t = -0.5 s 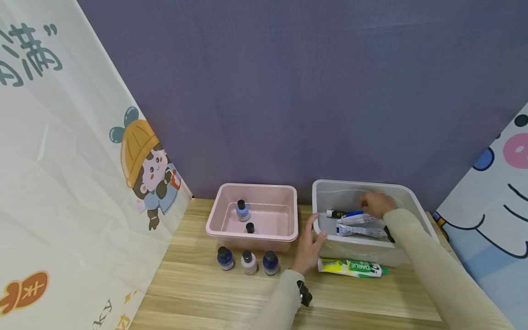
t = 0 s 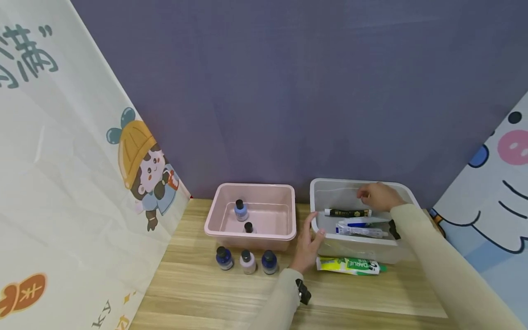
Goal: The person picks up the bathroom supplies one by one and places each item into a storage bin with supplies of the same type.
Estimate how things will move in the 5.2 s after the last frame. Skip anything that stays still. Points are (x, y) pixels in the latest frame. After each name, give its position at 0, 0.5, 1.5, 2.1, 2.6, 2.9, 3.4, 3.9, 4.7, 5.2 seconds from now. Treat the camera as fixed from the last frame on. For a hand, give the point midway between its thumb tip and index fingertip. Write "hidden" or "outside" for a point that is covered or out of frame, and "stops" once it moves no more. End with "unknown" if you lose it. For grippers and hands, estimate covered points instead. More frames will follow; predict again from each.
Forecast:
green and yellow Darlie toothpaste tube: (351, 266) (351, 266) (351, 266) (349, 265) (347, 265) (348, 265) (348, 268) (348, 269) (346, 272) (342, 272)
right hand: (364, 200) (366, 205) (360, 262) (356, 270) (356, 271) (356, 270) (357, 272) (358, 272) (359, 275) (359, 277)

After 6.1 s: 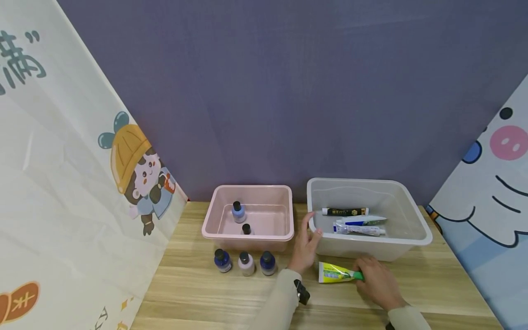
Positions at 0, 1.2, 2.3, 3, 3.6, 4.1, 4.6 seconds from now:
green and yellow Darlie toothpaste tube: (341, 274) (348, 265) (351, 258) (354, 258) (356, 257) (357, 253) (361, 248)
right hand: (362, 281) (371, 273) (371, 264) (376, 263) (378, 262) (381, 258) (385, 253)

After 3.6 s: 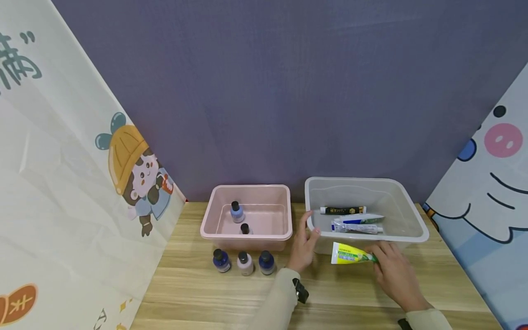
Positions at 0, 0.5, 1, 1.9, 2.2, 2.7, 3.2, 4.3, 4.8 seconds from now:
green and yellow Darlie toothpaste tube: (354, 255) (355, 251) (359, 246) (362, 238) (363, 234) (366, 227) (366, 219) (360, 204) (355, 200)
right hand: (375, 260) (379, 256) (383, 250) (387, 242) (390, 238) (392, 230) (392, 220) (384, 205) (377, 199)

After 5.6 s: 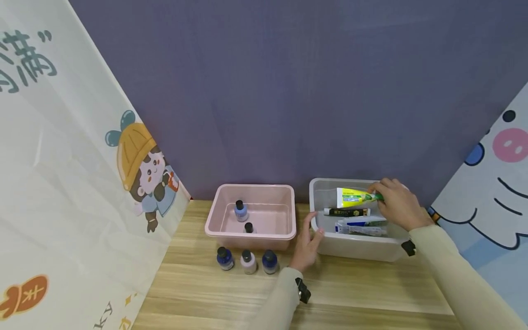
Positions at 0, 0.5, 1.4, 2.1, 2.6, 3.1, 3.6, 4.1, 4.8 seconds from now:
green and yellow Darlie toothpaste tube: (358, 197) (352, 196) (348, 195) (346, 196) (346, 199) (358, 213) stops
left hand: (322, 222) (322, 222) (322, 222) (322, 222) (323, 221) (323, 222) (323, 222) (321, 220) (319, 240)
right hand: (378, 197) (372, 196) (366, 197) (365, 197) (366, 201) (365, 196) (367, 198) (359, 200) (335, 221)

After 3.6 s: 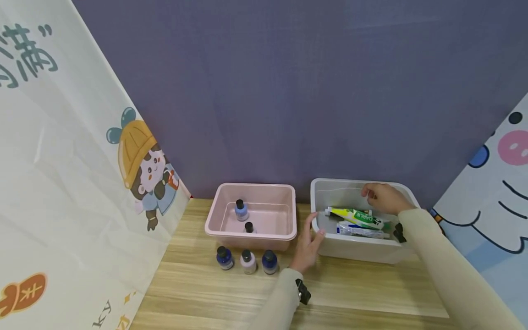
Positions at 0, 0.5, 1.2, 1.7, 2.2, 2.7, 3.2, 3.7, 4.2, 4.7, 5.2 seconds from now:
left hand: (324, 223) (322, 221) (319, 241) (310, 272) (263, 264) (229, 256) (221, 255) (224, 256) stops
right hand: (369, 199) (361, 201) (336, 222) (315, 235) (297, 235) (293, 226) stops

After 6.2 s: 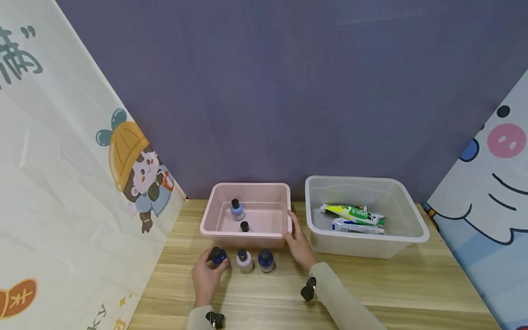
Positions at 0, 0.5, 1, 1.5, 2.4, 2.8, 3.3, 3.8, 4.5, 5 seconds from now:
dark blue bottle with black cap: (219, 257) (215, 254) (212, 252) (212, 248) (214, 236) (215, 230) (222, 221) (227, 218) (227, 211) (227, 205)
left hand: (221, 257) (218, 253) (215, 252) (215, 247) (216, 235) (218, 229) (226, 222) (231, 217) (233, 211) (231, 204)

